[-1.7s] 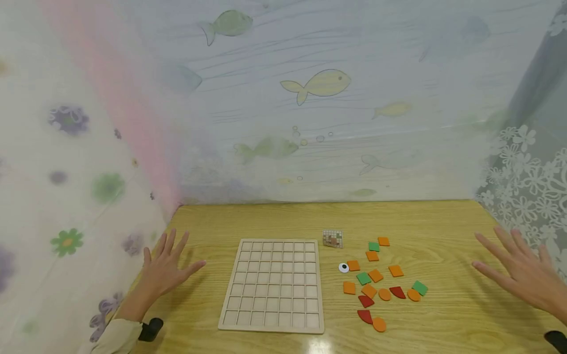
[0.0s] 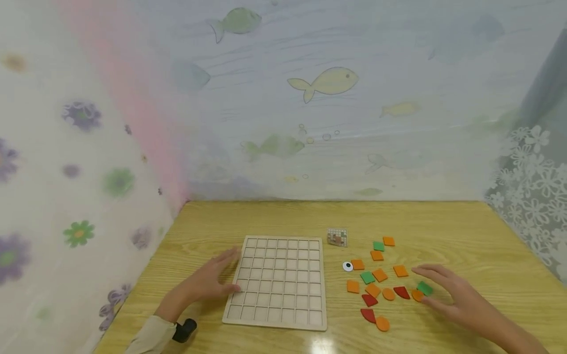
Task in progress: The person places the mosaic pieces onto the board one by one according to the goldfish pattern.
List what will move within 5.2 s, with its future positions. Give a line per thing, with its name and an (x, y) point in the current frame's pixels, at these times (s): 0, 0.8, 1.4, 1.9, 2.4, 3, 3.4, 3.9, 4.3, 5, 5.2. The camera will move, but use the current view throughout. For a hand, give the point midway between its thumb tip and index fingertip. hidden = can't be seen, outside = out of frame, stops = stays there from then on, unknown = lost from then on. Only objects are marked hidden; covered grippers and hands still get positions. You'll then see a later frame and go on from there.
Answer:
orange rounded mosaic piece: (388, 294) (387, 294) (385, 293) (370, 280) (342, 267) (314, 257) (300, 255) (282, 256) (263, 256) (245, 261) (245, 261)
right hand: (411, 285) (383, 299) (378, 295) (363, 281) (336, 269) (309, 260) (294, 257) (276, 259) (258, 258) (241, 262) (241, 263)

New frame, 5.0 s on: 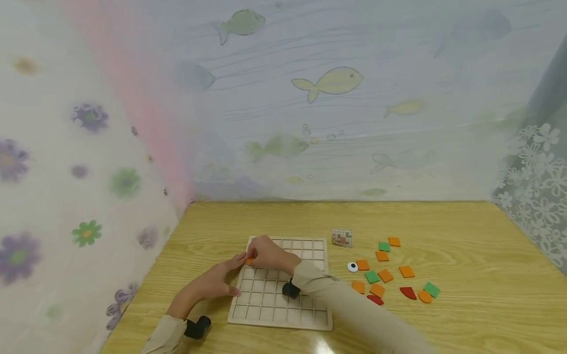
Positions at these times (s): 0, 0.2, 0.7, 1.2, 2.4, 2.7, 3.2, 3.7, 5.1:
orange rounded mosaic piece: (424, 296) (424, 296) (424, 296) (424, 296) (424, 296) (424, 296) (426, 296) (425, 297) (413, 292)
right hand: (246, 262) (246, 263) (251, 266) (270, 274) (381, 269) (403, 280) (421, 297) (420, 299) (406, 292)

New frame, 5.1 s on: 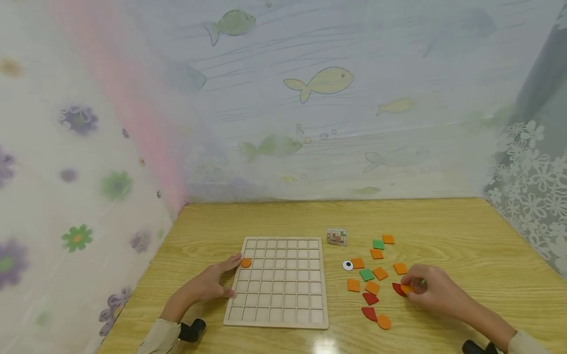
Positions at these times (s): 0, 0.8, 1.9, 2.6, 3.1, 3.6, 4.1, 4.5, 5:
orange rounded mosaic piece: (407, 289) (348, 281) (285, 280) (254, 283) (243, 285) stops
right hand: (400, 289) (343, 282) (281, 282) (249, 285) (239, 286) (239, 285) (253, 285) (283, 286) (319, 285)

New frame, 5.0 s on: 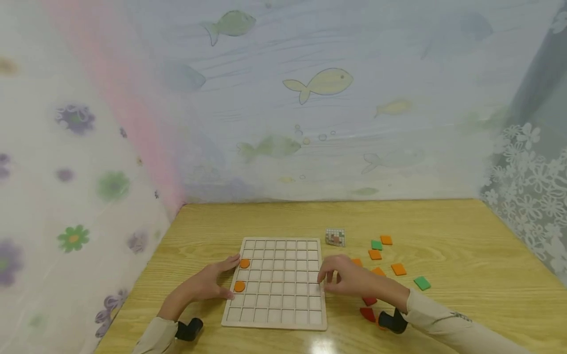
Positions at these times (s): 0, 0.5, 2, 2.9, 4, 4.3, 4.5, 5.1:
orange rounded mosaic piece: (382, 321) (382, 321) (383, 322) (386, 322) (341, 294) (330, 291) (321, 290) (293, 290)
right hand: (318, 285) (355, 292) (380, 324) (380, 323) (336, 296) (324, 293) (315, 292) (289, 292)

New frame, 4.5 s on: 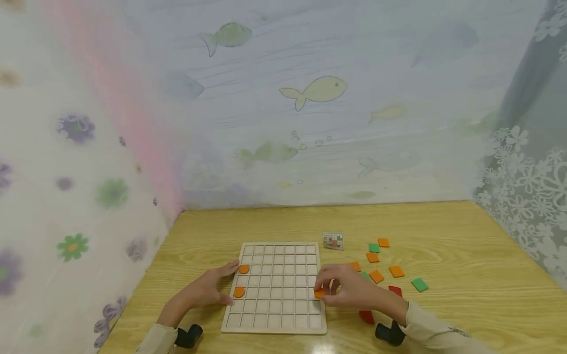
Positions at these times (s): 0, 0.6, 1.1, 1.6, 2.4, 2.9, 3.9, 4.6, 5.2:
orange rounded mosaic piece: (320, 293) (293, 293) (272, 298) (254, 302) (248, 306) stops
right hand: (314, 295) (288, 295) (268, 300) (251, 304) (244, 308) (260, 304) (340, 283) (386, 289) (389, 299)

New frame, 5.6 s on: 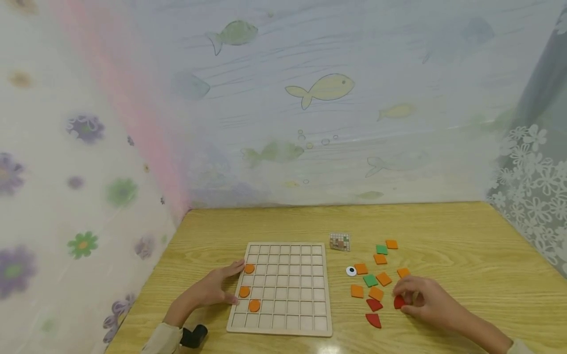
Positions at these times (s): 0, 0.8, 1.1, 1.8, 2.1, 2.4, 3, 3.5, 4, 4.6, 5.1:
red quarter-circle mosaic piece: (400, 302) (398, 304) (390, 298) (356, 287) (340, 279) (328, 276) (296, 267) (276, 266) (270, 269) stops
right hand: (393, 303) (392, 304) (386, 300) (352, 287) (335, 281) (325, 278) (292, 270) (272, 269) (267, 270) (265, 271) (272, 269)

